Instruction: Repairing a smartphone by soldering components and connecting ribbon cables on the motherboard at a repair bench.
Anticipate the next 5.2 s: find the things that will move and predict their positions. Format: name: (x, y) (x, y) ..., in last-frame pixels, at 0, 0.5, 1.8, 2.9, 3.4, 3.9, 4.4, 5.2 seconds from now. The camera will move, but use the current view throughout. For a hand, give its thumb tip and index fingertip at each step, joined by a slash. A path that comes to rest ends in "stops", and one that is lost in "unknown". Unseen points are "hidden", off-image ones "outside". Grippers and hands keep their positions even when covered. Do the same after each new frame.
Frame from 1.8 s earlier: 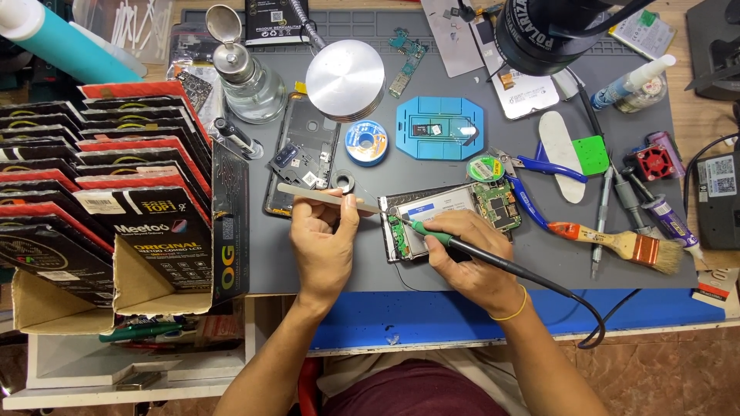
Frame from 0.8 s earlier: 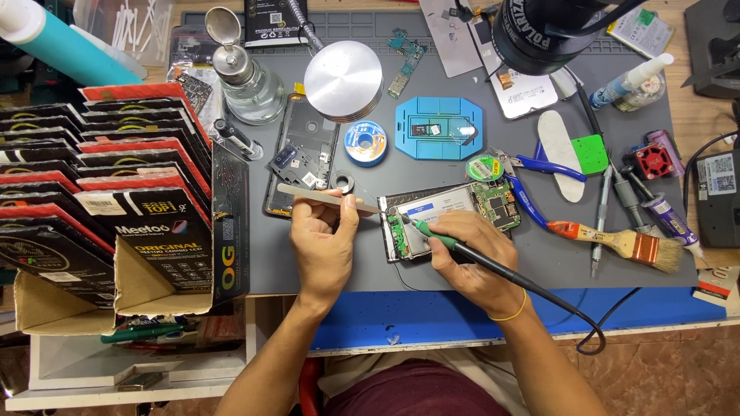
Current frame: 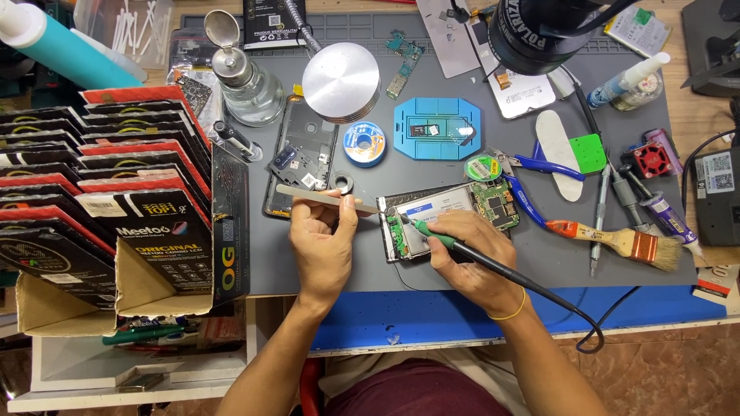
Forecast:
green and black soldering iron: (465, 250) (465, 249) outside outside outside hidden hidden hidden
metal tweezers: (331, 200) (331, 201) (346, 238) (536, 296) (620, 264) (536, 270) (514, 263) (487, 307)
opened smartphone with exposed battery and boards: (451, 220) (451, 220) (451, 220) (451, 220) (456, 217) (453, 248) (441, 249) (421, 253)
wooden paintbrush with orange tip: (617, 242) (617, 242) (617, 242) (617, 242) (602, 230) (632, 226) stops
left hand: (349, 199)/(338, 192) (349, 199)/(337, 194) (314, 250)/(322, 202) (566, 303)/(570, 292) (459, 248)/(470, 183) (427, 285)/(477, 219) (425, 273)/(385, 212) (396, 239)/(383, 205)
right hand: (427, 235)/(432, 229) (428, 235)/(431, 229) outside (516, 295)/(523, 302) (608, 233)/(611, 222) (506, 246)/(497, 233) (487, 249)/(483, 229) (461, 286)/(453, 267)

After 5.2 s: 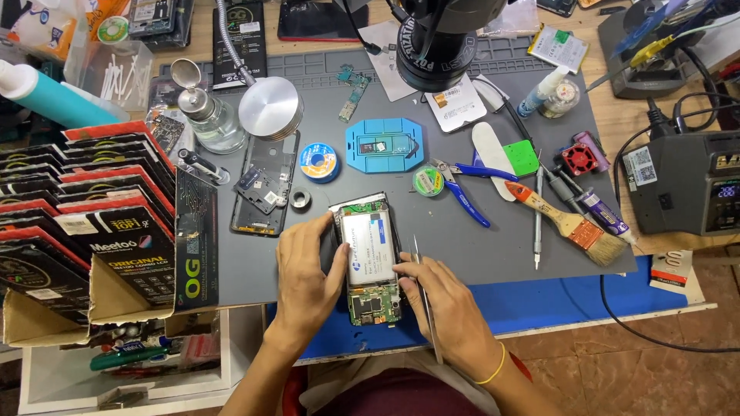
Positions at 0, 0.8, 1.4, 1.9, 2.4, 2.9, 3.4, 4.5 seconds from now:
metal tweezers: (427, 303) (444, 215) (440, 210) (436, 209) stops
left hand: (343, 246)/(328, 215) (364, 222)/(366, 207) stops
right hand: (403, 285)/(396, 268) (405, 201)/(403, 192) (398, 202)/(398, 200) stops

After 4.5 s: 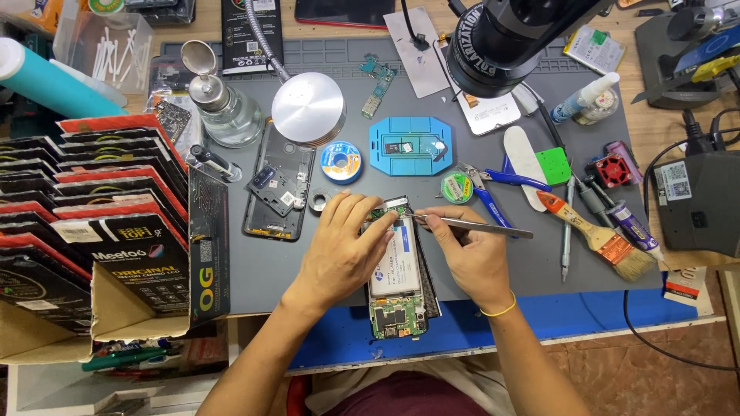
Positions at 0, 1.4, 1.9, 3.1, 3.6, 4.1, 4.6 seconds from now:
metal tweezers: (469, 225) (466, 227) (470, 227) (466, 230) (465, 233) (467, 234) (490, 254)
left hand: (391, 231)/(395, 214) (391, 231)/(395, 214) (392, 232)/(396, 213) (361, 220)/(374, 202) (374, 234)/(390, 213) (388, 241)/(398, 217) (407, 252)/(398, 226)
right hand: (429, 213)/(425, 209) (426, 216)/(422, 211) (431, 214)/(426, 208) (419, 217)/(415, 213) (421, 217)/(417, 215) (420, 219)/(417, 217) (482, 258)/(484, 245)

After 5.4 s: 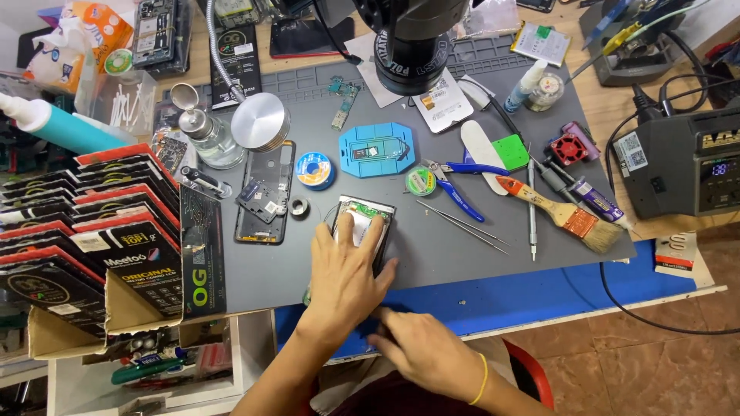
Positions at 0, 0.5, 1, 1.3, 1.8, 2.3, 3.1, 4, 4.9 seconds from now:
metal tweezers: (467, 229) (467, 229) (467, 229) (467, 229) (467, 229) (467, 229) (467, 229) (467, 229) (458, 210)
opened smartphone with exposed battery and boards: (350, 254) (337, 250) stops
left hand: (392, 258)/(379, 219) (355, 274)/(377, 243) (365, 292)/(379, 251) (368, 287)/(379, 252) (366, 284)/(377, 252) (367, 284)/(378, 252) (370, 276)/(377, 240) (365, 263)/(369, 232) (374, 268)/(371, 231)
right hand: (370, 339)/(384, 336) (420, 261)/(411, 244) (387, 224)/(387, 224) (380, 224)/(385, 226) (377, 231)/(380, 231) (374, 231)/(376, 231) (378, 224)/(375, 220) (363, 219)/(361, 216) (443, 229)/(445, 210)

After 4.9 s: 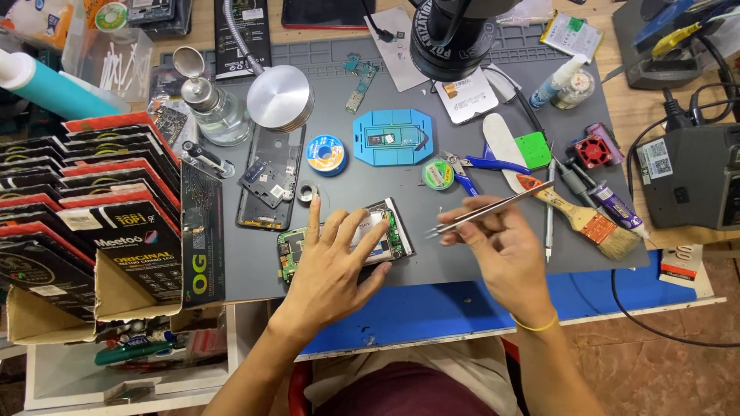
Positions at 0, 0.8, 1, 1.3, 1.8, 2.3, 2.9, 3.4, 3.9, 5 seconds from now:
metal tweezers: (490, 209) (444, 205) (445, 204) (445, 203) (445, 203) (448, 186) (442, 187) (445, 189) (454, 193) (439, 188)
left hand: (387, 263)/(386, 224) (384, 264)/(373, 232) (390, 269)/(382, 234) (395, 273)/(388, 236) (402, 269)/(387, 231) (402, 266)/(384, 226) (402, 266)/(386, 225) (396, 254)/(383, 216) (393, 247)/(381, 210) (368, 222)/(382, 202)
right hand: (465, 227)/(469, 207) (429, 212)/(432, 206) (428, 213)/(429, 207) (428, 212)/(431, 206) (425, 213)/(428, 207) (425, 196)/(430, 189) (418, 197)/(420, 191) (422, 198)/(424, 191) (430, 200)/(435, 195) (422, 197)/(426, 191)

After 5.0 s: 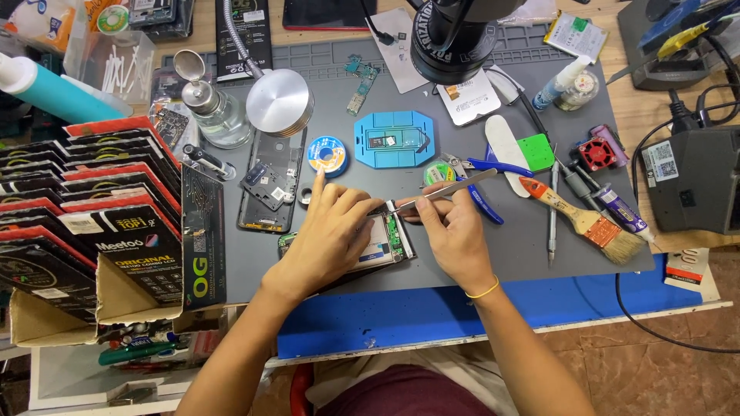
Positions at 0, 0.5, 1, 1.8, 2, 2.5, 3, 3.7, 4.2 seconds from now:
left hand: (369, 225)/(383, 205) (366, 218)/(375, 213) (366, 219)/(377, 212) (362, 237)/(389, 213) (361, 232)/(389, 200) (362, 216)/(375, 209) (364, 221)/(375, 213) (368, 227)/(376, 217) (391, 240)/(381, 212)

